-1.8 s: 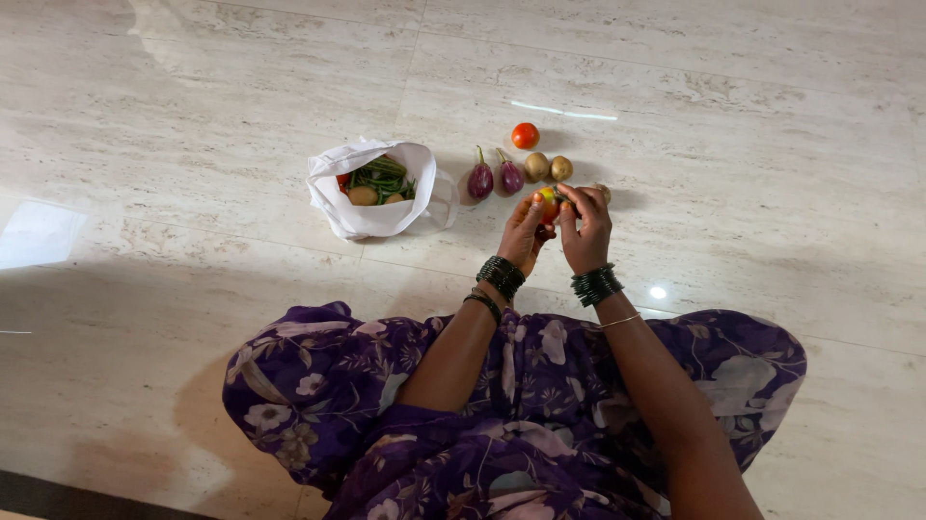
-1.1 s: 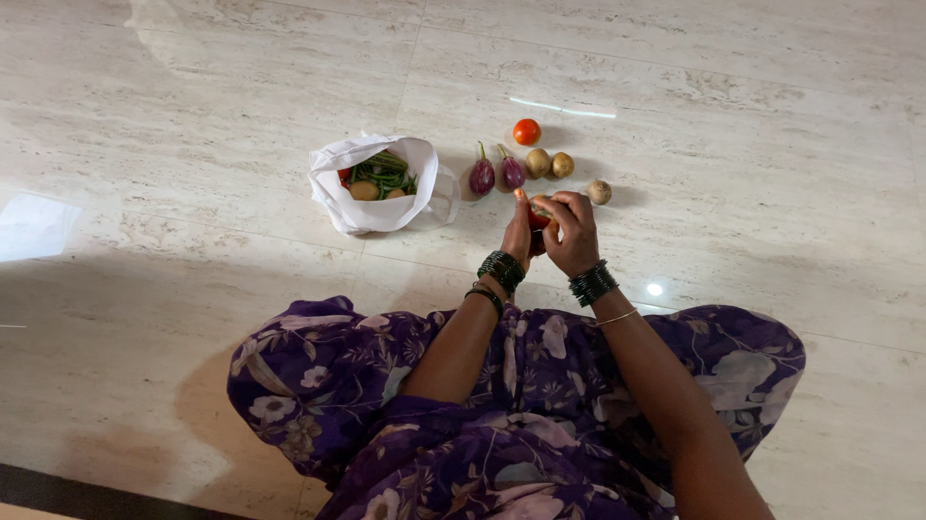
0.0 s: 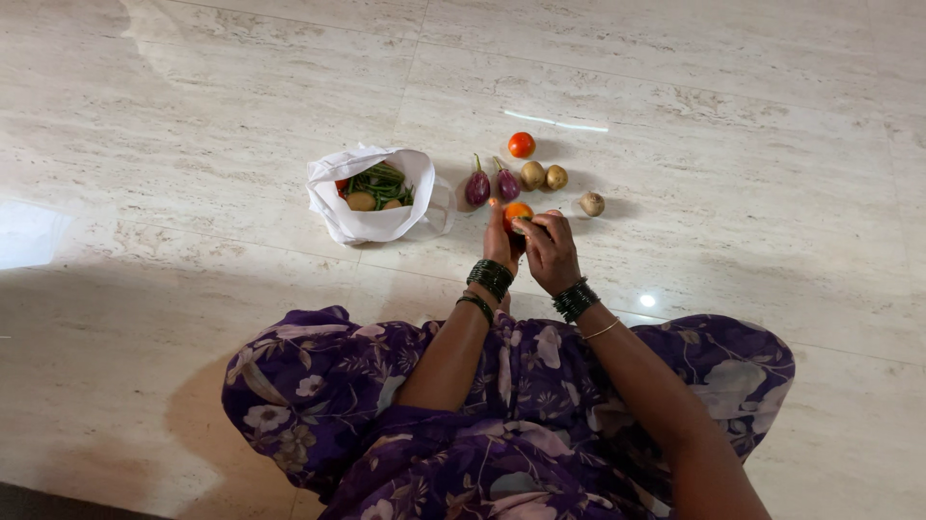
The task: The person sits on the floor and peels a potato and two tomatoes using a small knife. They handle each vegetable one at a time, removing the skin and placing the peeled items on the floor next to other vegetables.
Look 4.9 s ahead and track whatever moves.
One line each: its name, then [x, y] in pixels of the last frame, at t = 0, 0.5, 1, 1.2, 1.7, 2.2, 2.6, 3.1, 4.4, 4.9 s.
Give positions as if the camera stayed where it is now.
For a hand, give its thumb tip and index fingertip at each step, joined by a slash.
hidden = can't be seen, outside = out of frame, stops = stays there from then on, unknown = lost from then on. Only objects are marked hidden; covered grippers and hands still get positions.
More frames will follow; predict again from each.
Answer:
orange and yellow-green tomato: [517, 217] [517, 217] [519, 214] [520, 215] [528, 213] stops
small dark knife: [524, 224] [523, 222] [532, 214] [536, 212] [548, 208] [556, 205] [547, 208] [553, 203] [543, 209] [546, 208]
left hand: [492, 200]/[521, 209] [492, 204]/[519, 204] [501, 207]/[515, 197] [506, 207]/[516, 197] [522, 212]/[520, 195] [529, 216]/[523, 204] stops
right hand: [532, 237]/[519, 220] [530, 236]/[518, 219] [529, 233]/[518, 217] [540, 221]/[535, 202] [551, 217]/[547, 197] [561, 213]/[556, 195] [553, 217]/[547, 201] [560, 212]/[552, 193] [552, 219]/[545, 203] [554, 216]/[547, 199]

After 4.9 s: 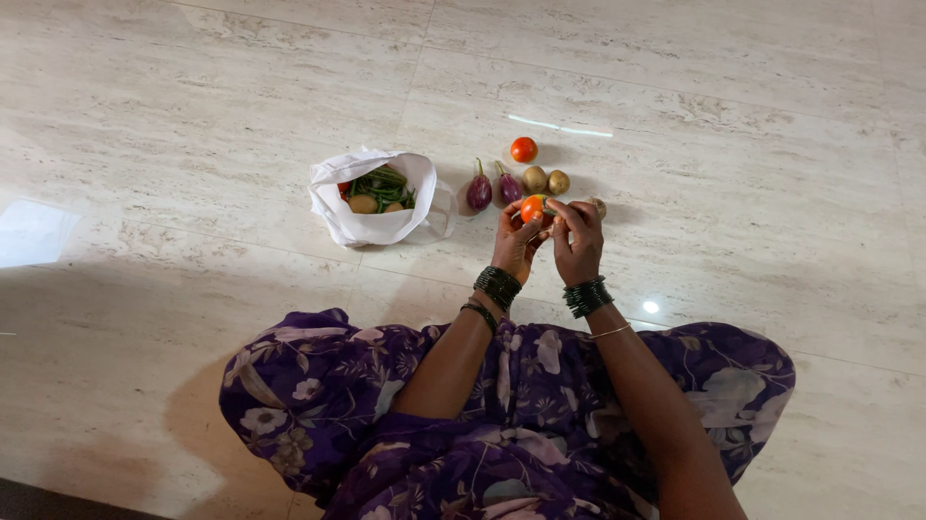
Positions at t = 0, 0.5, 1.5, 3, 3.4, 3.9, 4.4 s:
orange and yellow-green tomato: [535, 211] [532, 214] [532, 214] [518, 223] stops
small dark knife: [550, 211] [550, 208] [548, 209] [544, 226] [547, 228] [546, 229] [525, 231]
left hand: [536, 219]/[525, 204] [535, 217]/[525, 198] [530, 213]/[523, 200] [491, 203]/[526, 218] [499, 206]/[526, 219] [505, 203]/[530, 222] [495, 207]/[525, 217]
right hand: [559, 219]/[551, 202] [558, 217]/[550, 200] [557, 218]/[550, 200] [544, 228]/[539, 215] [542, 229]/[543, 217] [542, 231]/[538, 220] [534, 238]/[522, 231]

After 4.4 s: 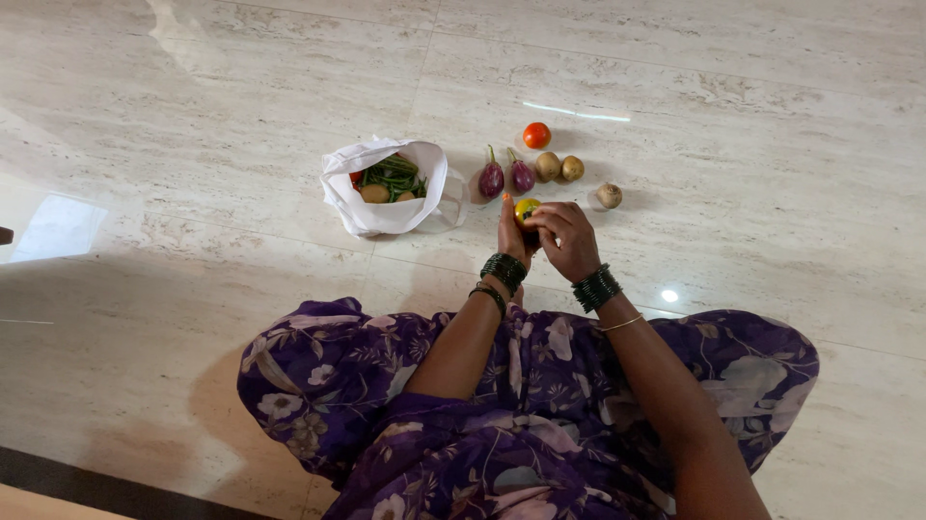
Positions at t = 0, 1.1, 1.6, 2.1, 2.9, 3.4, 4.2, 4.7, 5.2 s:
small dark knife: [534, 221] [545, 214] [546, 208] [545, 205] [525, 202] [515, 209] [524, 198] [539, 191] [521, 192]
left hand: [504, 197]/[534, 207] [509, 198]/[535, 207] [520, 201]/[542, 214] [531, 202]/[543, 206] [498, 198]/[511, 196] [495, 192]/[512, 193] [498, 191]/[525, 190] [514, 195]/[530, 196] [510, 196]/[521, 190]
right hand: [544, 228]/[531, 220] [548, 221]/[540, 204] [552, 216]/[546, 201] [553, 211]/[549, 198] [525, 207]/[527, 196] [516, 219]/[513, 203] [521, 201]/[524, 188] [539, 190]/[540, 186] [526, 197]/[522, 180]

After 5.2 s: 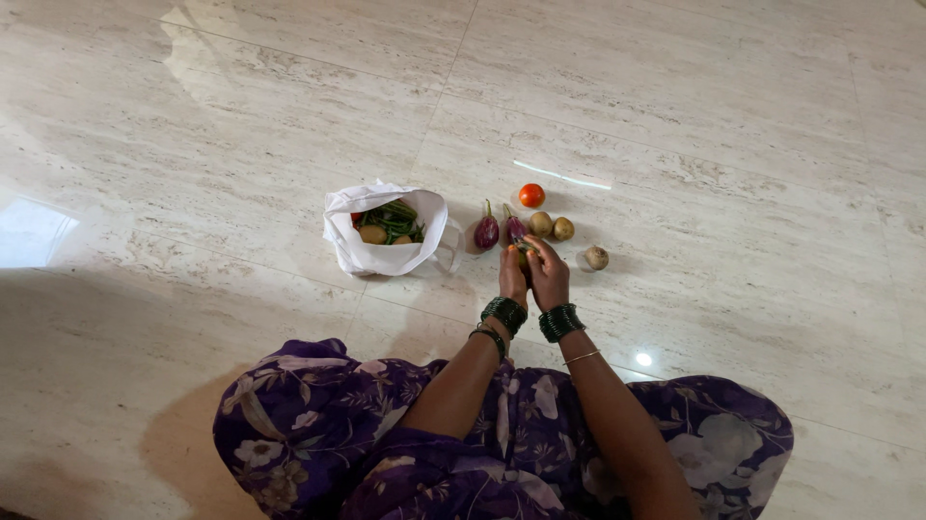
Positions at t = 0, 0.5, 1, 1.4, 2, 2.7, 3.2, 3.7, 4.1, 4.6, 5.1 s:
orange and yellow-green tomato: [522, 259] [515, 259] [522, 258] [533, 257] [524, 258] [523, 252] [529, 246] [531, 243] [541, 245] [552, 255] [536, 249]
small dark knife: [525, 246] [515, 248] [523, 247] [544, 249] [541, 255] [540, 255] [548, 251] [542, 245] [563, 245] [562, 248] [547, 245]
left hand: [511, 249]/[521, 244] [499, 244]/[511, 239] [507, 243]/[517, 239] [521, 249]/[528, 244] [506, 246]/[524, 248] [508, 244]/[515, 243] [523, 244]/[521, 243] [527, 247]/[525, 232] [537, 249]/[532, 238] [552, 263]/[542, 248] [540, 253]/[536, 233]
right hand: [530, 251]/[527, 235] [522, 258]/[520, 239] [530, 253]/[528, 236] [547, 252]/[544, 239] [538, 257]/[542, 249] [538, 258]/[540, 251] [546, 254]/[552, 248] [543, 254]/[547, 245] [562, 252]/[563, 249] [570, 245]/[562, 235] [556, 248]/[552, 235]

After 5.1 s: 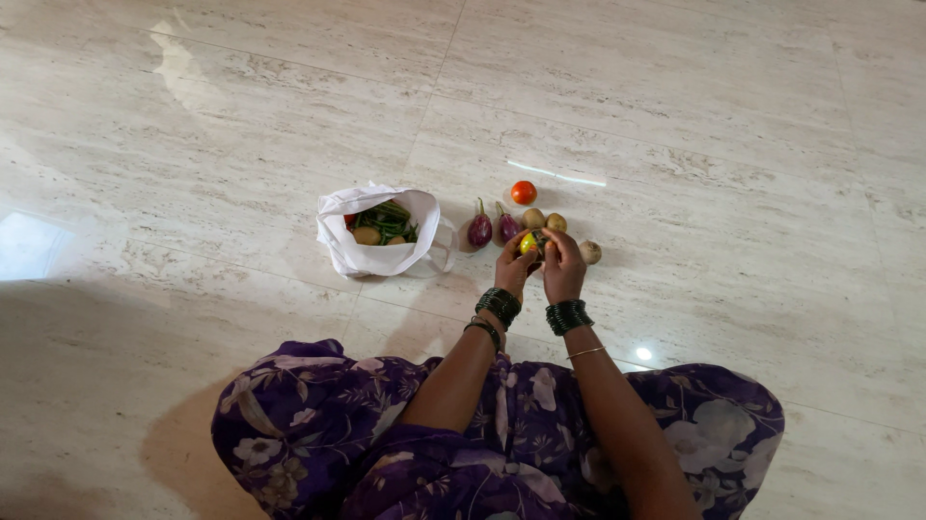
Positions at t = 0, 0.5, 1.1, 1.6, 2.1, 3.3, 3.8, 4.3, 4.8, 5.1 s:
left hand: [534, 249]/[530, 230] [531, 247]/[528, 235] [531, 244]/[523, 227] [530, 243]/[519, 239] [533, 248]/[520, 236] [512, 240]/[522, 230] [519, 243]/[525, 239] [526, 243]/[536, 236] [531, 247]/[541, 236] [526, 240]/[530, 230]

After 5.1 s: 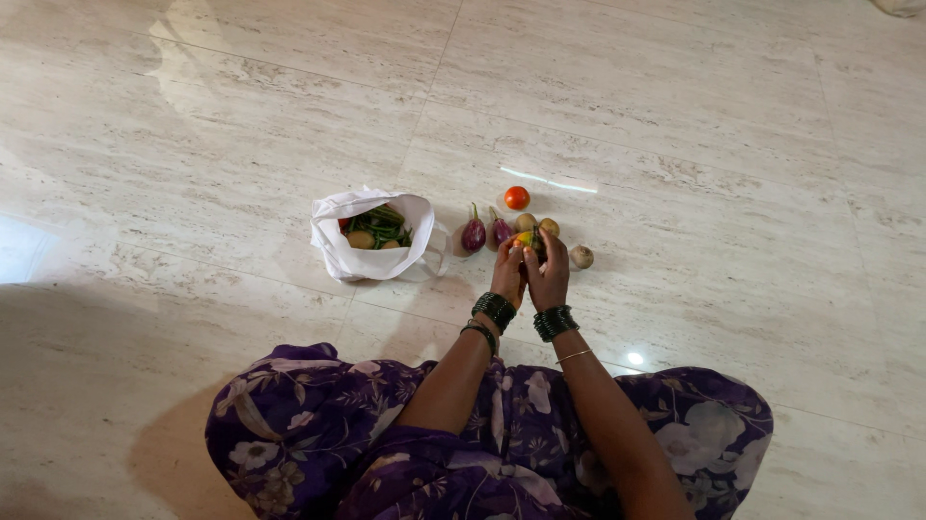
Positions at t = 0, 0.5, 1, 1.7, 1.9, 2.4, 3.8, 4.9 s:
small dark knife: [538, 241] [542, 245] [540, 245] [542, 244] [543, 243] [538, 244] [560, 240] [551, 234]
left hand: [518, 243]/[521, 233] [523, 251]/[528, 241] [524, 248]/[529, 241] [524, 247]/[530, 234] [524, 246]/[526, 233] [523, 249]/[523, 235] [537, 251]/[532, 236] [532, 251]/[524, 229]
right hand: [530, 250]/[542, 231] [549, 245]/[546, 233] [549, 243]/[545, 231] [553, 241]/[546, 232] [551, 247]/[547, 235] [545, 249]/[542, 234] [557, 243]/[559, 234] [557, 241]/[549, 239]

